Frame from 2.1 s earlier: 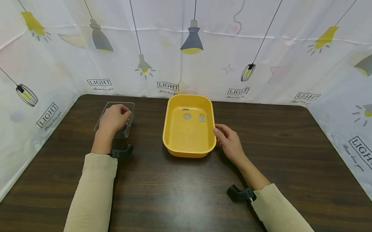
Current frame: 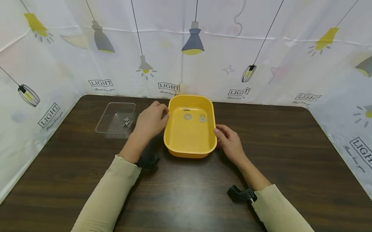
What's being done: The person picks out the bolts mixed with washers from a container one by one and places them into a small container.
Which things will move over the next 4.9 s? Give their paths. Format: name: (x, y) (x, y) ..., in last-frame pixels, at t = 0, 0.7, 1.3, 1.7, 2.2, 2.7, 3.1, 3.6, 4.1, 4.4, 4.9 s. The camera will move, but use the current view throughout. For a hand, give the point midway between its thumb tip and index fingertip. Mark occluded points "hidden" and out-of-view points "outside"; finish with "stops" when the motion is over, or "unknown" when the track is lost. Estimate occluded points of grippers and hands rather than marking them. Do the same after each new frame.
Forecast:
left hand: (174, 115) (185, 114) (187, 114) (186, 111) (185, 106) (190, 107) (194, 106) (192, 111) stops

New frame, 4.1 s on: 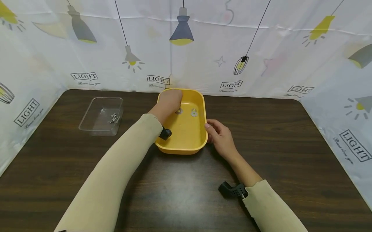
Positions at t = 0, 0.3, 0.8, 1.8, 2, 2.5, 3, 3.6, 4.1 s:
small dark metal bolt: hidden hidden hidden hidden hidden hidden (171, 102) (147, 100) (127, 96)
left hand: (181, 107) (182, 108) (184, 107) (183, 107) (182, 108) (188, 104) (176, 105) (153, 103) (133, 98)

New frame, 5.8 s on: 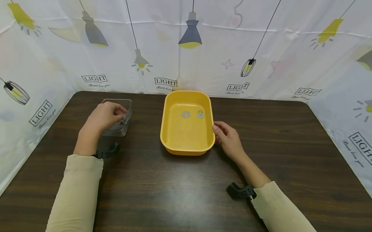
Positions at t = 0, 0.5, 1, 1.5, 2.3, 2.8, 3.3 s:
left hand: (131, 115) (132, 116) (132, 116) (131, 117) (130, 115) (132, 108) (154, 106)

